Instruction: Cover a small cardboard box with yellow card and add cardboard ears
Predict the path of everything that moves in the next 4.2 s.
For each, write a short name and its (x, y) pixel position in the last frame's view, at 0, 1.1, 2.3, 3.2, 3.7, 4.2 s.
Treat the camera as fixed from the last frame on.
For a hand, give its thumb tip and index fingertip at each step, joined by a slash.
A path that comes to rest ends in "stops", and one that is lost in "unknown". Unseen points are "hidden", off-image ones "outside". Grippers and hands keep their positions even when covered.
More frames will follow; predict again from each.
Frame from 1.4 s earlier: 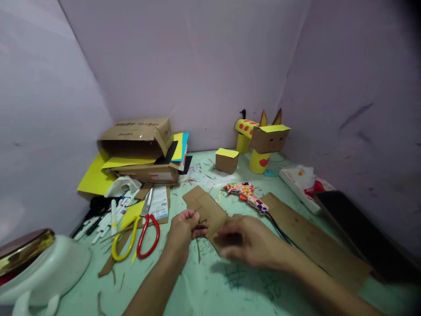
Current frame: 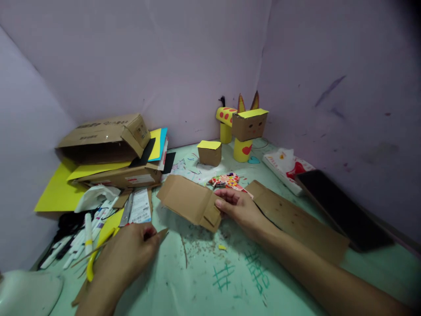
creased cardboard sheet with blue printed back: (189, 201) (177, 204) (179, 206) (183, 205) (184, 213) (185, 210)
ribbed cardboard ear piece: (212, 212) (205, 221) (206, 223) (208, 218) (206, 225) (209, 220)
left hand: (161, 231)/(157, 242) (202, 224)/(196, 246) (202, 223)/(198, 243) (173, 207)/(169, 219) (182, 211)/(177, 218) (186, 214)/(179, 221)
right hand: (212, 204)/(213, 196) (208, 208)/(206, 205) (204, 213)/(208, 219) (206, 209)/(210, 212) (204, 216)/(207, 218) (205, 213)/(208, 213)

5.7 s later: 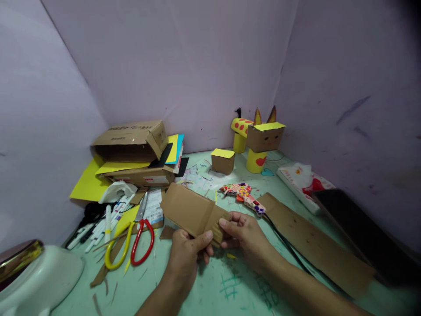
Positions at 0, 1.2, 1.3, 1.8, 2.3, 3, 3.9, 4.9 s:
red and yellow handled scissors: (135, 232) (135, 232) (135, 232) (135, 232) (135, 232) (125, 235) (186, 242) (192, 242)
creased cardboard sheet with blue printed back: (194, 212) (193, 221) (191, 237) (185, 258) (214, 191) (214, 192) (203, 211) (205, 213)
ribbed cardboard ear piece: (218, 231) hidden hidden hidden (229, 212) (226, 212) (217, 229) (220, 231)
left hand: (216, 229)/(212, 240) (171, 207)/(171, 220) (174, 205)/(169, 228) (183, 211)/(173, 236) (135, 205)/(134, 204) (124, 231)/(113, 227) (205, 223)/(188, 225) (214, 229)/(190, 223)
right hand: (215, 219)/(220, 225) (221, 219)/(218, 219) (223, 232)/(213, 230) (225, 252)/(210, 263) (228, 207)/(228, 202) (227, 205)/(228, 204) (218, 219)/(217, 220) (216, 221)/(216, 218)

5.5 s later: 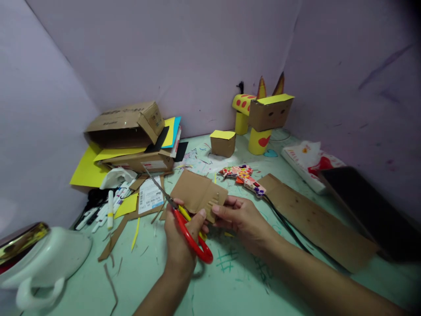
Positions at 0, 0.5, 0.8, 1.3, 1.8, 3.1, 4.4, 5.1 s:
red and yellow handled scissors: (184, 222) (185, 223) (187, 223) (182, 221) (196, 222) (197, 226) hidden (201, 227)
creased cardboard sheet with blue printed back: (197, 194) (197, 195) (201, 191) (222, 163) (222, 157) (202, 179) (204, 183) (202, 187)
ribbed cardboard ear piece: (212, 210) (212, 211) (215, 207) (235, 183) (239, 183) (226, 202) (227, 202) (226, 206)
left hand: (206, 208)/(183, 204) (207, 209)/(184, 206) (205, 204)/(188, 204) (192, 220)/(192, 203) (196, 231)/(205, 210) (188, 245)/(202, 227) unknown
right hand: (211, 208)/(209, 204) (209, 207)/(208, 204) (213, 203)/(212, 200) (235, 178)/(234, 173) (238, 178)/(238, 174) (222, 201)/(223, 198) (221, 200)/(222, 198) (219, 207)/(220, 203)

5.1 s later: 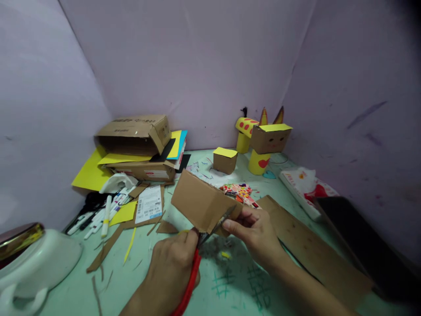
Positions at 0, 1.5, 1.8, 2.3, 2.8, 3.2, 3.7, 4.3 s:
red and yellow handled scissors: (200, 244) (184, 243) (145, 244) (182, 251) (183, 248) (181, 251) (180, 249) (177, 243)
creased cardboard sheet with blue printed back: (204, 202) (208, 216) (218, 249) stops
ribbed cardboard ear piece: (227, 224) (220, 230) (303, 255) (214, 236) (215, 240) (214, 242) (213, 242) (207, 239)
left hand: (183, 254)/(194, 247) (208, 245)/(194, 229) (168, 228)/(164, 227) (205, 247)/(193, 236) (206, 251)/(198, 244) (204, 252)/(196, 244) (204, 251)/(195, 239) (200, 244)/(190, 224)
right hand: (220, 224)/(221, 221) (218, 237)/(214, 229) (286, 262)/(275, 247) (211, 237)/(208, 232) (210, 246)/(208, 244) (212, 242)/(209, 244) (213, 240)/(213, 240) (216, 236)/(212, 232)

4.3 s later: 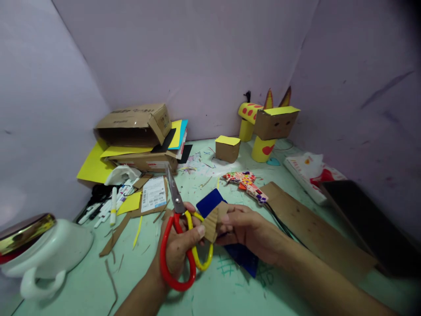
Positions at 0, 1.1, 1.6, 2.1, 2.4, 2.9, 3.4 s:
ribbed cardboard ear piece: (212, 224) (216, 248) (207, 226) (208, 230) (209, 231) (209, 230) (212, 234)
left hand: (205, 228)/(194, 211) (208, 227)/(204, 212) (201, 225)/(181, 209) (199, 228)/(182, 216) (201, 229)/(182, 215) (202, 225)/(184, 211) (205, 225)/(189, 208)
right hand: (220, 221)/(216, 217) (222, 251)/(233, 229) (209, 229)/(212, 217) (209, 233)/(213, 227) (209, 238)/(213, 229) (211, 236)/(213, 228) (212, 244)/(214, 235)

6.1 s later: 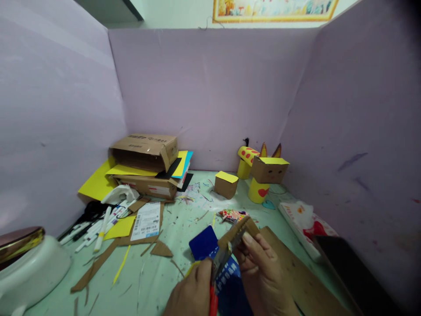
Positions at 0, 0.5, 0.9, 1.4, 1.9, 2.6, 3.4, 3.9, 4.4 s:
red and yellow handled scissors: hidden hidden (212, 282) (213, 271) (201, 262) (184, 249) (186, 257) (183, 256) (183, 255)
ribbed cardboard ear piece: (244, 235) (242, 235) (242, 235) (236, 243) (234, 245) (227, 237) (222, 247) (219, 250) (210, 250)
right hand: (243, 233)/(245, 228) (243, 235)/(245, 231) (241, 236)/(244, 234) (230, 247)/(227, 241) (229, 246)/(225, 242) (225, 239)/(227, 242) (218, 245)/(221, 247) (215, 250)/(217, 253) (212, 253)/(207, 247)

